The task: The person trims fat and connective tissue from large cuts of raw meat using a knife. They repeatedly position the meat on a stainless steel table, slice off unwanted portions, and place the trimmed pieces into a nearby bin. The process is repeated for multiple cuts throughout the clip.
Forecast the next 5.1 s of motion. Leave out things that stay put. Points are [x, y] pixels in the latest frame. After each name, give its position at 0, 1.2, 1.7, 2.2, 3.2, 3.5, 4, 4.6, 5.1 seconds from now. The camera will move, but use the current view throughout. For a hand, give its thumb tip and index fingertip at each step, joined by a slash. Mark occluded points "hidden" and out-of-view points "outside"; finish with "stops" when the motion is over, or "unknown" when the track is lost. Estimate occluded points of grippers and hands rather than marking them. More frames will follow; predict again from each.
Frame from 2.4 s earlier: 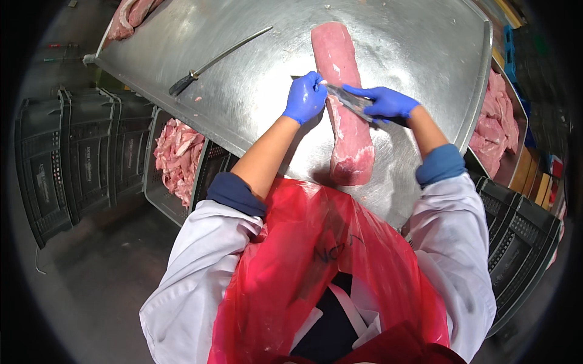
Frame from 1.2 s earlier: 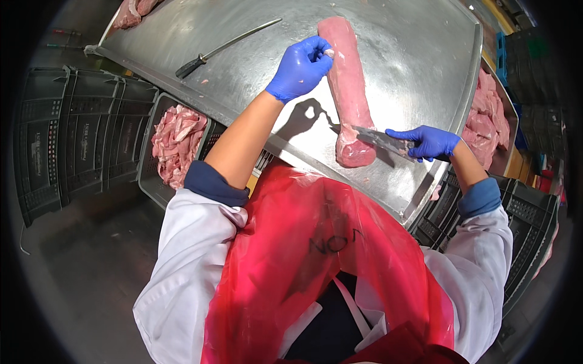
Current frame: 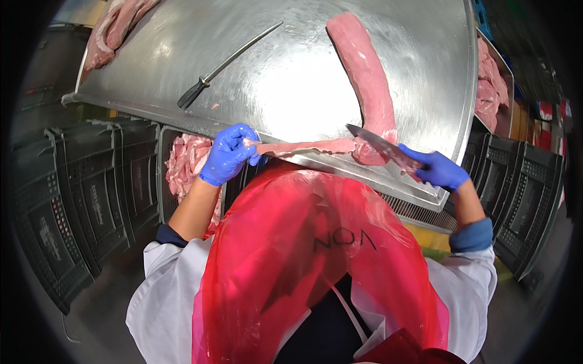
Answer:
large butcher knife with black handle: [397, 157] [411, 112] [376, 116] [405, 187] [444, 191] [442, 183] [412, 117] [344, 60] [351, 50]
honing steel with black handle: [225, 64] [225, 64] [225, 64] [225, 64] [225, 64] [225, 64] [224, 61] [134, 89] [134, 89]
lean pink pork loin: [370, 86] [378, 81] [375, 93] [423, 112] [540, 113] hidden hidden hidden hidden
lean half of pork loin: hidden hidden [338, 80] [380, 93] hidden hidden hidden hidden hidden
left hand: [254, 148]/[251, 143] [350, 69]/[360, 53] [357, 92]/[354, 78] [391, 76]/[394, 61] [521, 77]/[521, 87] [444, 112]/[442, 92] [220, 71]/[216, 64] [167, 43]/[157, 36] outside
right hand: [420, 178]/[401, 148] [403, 119]/[416, 114] [375, 135]/[386, 112] [394, 206]/[416, 187] [434, 209]/[449, 194] [430, 202]/[448, 187] [410, 143]/[422, 115] [340, 80]/[352, 57] [344, 67]/[358, 48]

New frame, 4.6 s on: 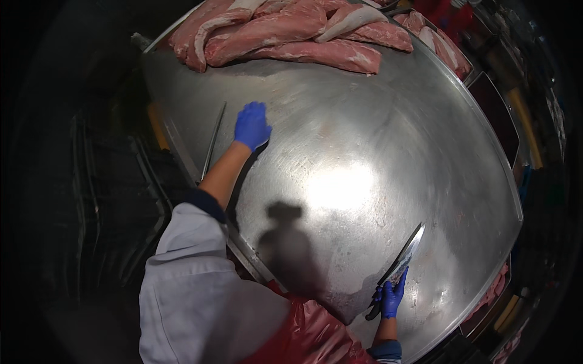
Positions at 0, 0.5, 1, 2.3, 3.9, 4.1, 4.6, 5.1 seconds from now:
large butcher knife with black handle: [399, 268] [410, 261] [407, 259] [400, 348] [454, 246] [465, 236] [456, 243] [428, 268]
pork loin with white fat cap: [310, 53] [317, 50] [303, 107] [406, 268] [410, 253] stops
left hand: [268, 126]/[262, 106] [340, 45]/[338, 44] [315, 134]/[323, 126] [380, 297]/[396, 281] [447, 241]/[459, 225] stops
right hand: [385, 284]/[406, 268] [395, 274]/[415, 263] [395, 267]/[413, 256] [395, 349]/[409, 346] [455, 248]/[466, 238] [467, 237]/[477, 227] [454, 247]/[466, 234] [425, 273]/[443, 259]

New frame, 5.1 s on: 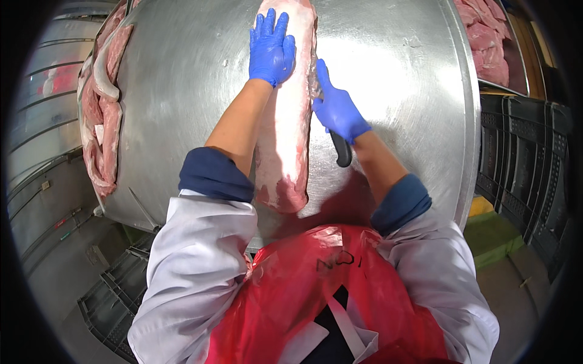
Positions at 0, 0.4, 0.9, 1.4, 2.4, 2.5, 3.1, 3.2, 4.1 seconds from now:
large butcher knife with black handle: [316, 86] [309, 84] [316, 208] [404, 254] [444, 189] [441, 183] [306, 133] [307, 165] [289, 191]
pork loin with white fat cap: [286, 102] [283, 115] [285, 133] [281, 136] [298, 144] [291, 145] [285, 165] [282, 178] [276, 148]
long strip of pink meat: hidden hidden hidden hidden hidden hidden [249, 92] [237, 122] [234, 213]
left hand: [292, 39]/[284, 15] [287, 81]/[284, 54] [294, 94]/[293, 68] [284, 142]/[276, 119] [313, 71]/[295, 68] [286, 70]/[274, 71] [238, 58]/[242, 59] [204, 75]/[213, 70] [209, 209]/[191, 197]
right hand: [318, 96]/[323, 58] [314, 100]/[313, 62] [321, 217]/[328, 184] [399, 274]/[416, 245] [444, 208]/[458, 176] [440, 202]/[453, 168] [314, 142]/[293, 114] [312, 172]/[290, 136] [304, 202]/[280, 169]

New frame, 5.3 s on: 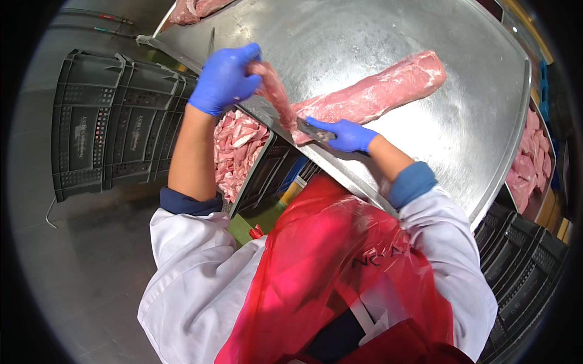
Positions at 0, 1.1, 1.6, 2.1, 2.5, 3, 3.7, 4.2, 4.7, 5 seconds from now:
large butcher knife with black handle: [319, 134] [335, 105] [318, 176] [329, 119] [310, 128] [305, 156] [415, 212] [419, 154] [372, 125] [348, 119]
pork loin with white fat cap: [372, 96] [372, 96] [372, 96] [372, 96] [372, 96] [372, 96] [364, 84] [354, 75] [354, 81] [354, 81]
small meat scrap: hidden hidden hidden hidden [299, 111] [236, 119] hidden hidden hidden hidden
short sinew trimming: hidden hidden hidden hidden hidden hidden hidden hidden [341, 82] [323, 71]
left hand: [258, 70]/[253, 61] [281, 119]/[266, 91] [255, 107]/[251, 98] [313, 116]/[307, 117] [301, 112]/[299, 114] [237, 121]/[237, 117] [361, 107]/[359, 104] [347, 89]/[343, 87] [340, 80]/[333, 83] [322, 67]/[321, 69]
right hand: [329, 140]/[310, 122] [335, 113]/[342, 90] [319, 196]/[327, 165] [325, 130]/[340, 104] [315, 152]/[320, 124] [309, 174]/[314, 144] [403, 223]/[428, 205] [416, 162]/[433, 139] [378, 135]/[373, 106] [355, 124]/[344, 103]

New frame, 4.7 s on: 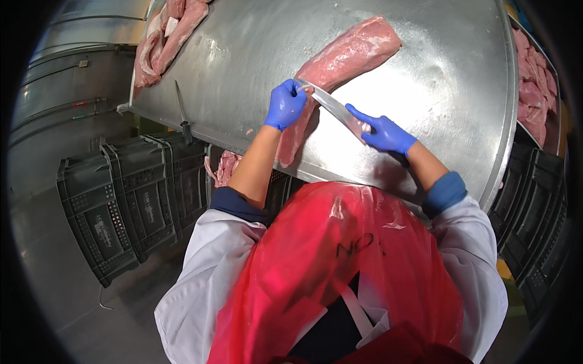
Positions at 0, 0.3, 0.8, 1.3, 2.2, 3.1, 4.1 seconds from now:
large butcher knife with black handle: [353, 124] [327, 127] [369, 107] [429, 174] [479, 198] [441, 150] [408, 155]
pork loin with white fat cap: [328, 73] [328, 73] [328, 73] [316, 63] [402, 89] stops
short sinew trimming: [306, 91] [282, 89] hidden hidden hidden hidden hidden
long strip of fat: hidden hidden hidden hidden hidden [466, 101] [454, 90]
left hand: [305, 89]/[299, 95] [279, 86]/[279, 88] [246, 159]/[238, 146] [290, 86]/[307, 79] [454, 119]/[452, 115] [470, 100]/[463, 99] [485, 61]/[484, 65]
right hand: [364, 132]/[347, 103] [335, 130]/[317, 113] [375, 128]/[375, 92] [421, 191]/[441, 162] [471, 206]/[491, 189] [438, 154]/[453, 130] [410, 140]/[423, 111]

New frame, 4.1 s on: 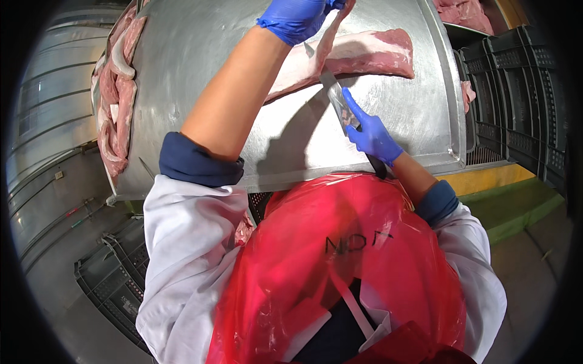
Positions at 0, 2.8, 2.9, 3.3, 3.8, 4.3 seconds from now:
large butcher knife with black handle: [347, 118] [298, 99] [331, 87] [360, 93] [285, 91] [281, 97]
long strip of fat: [332, 32] hidden hidden [543, 122] hidden hidden
right hand: [340, 104]/[339, 70] [303, 113]/[286, 71] [341, 102]/[332, 57] [371, 104]/[370, 79] [303, 97]/[285, 79] [303, 96]/[276, 87]

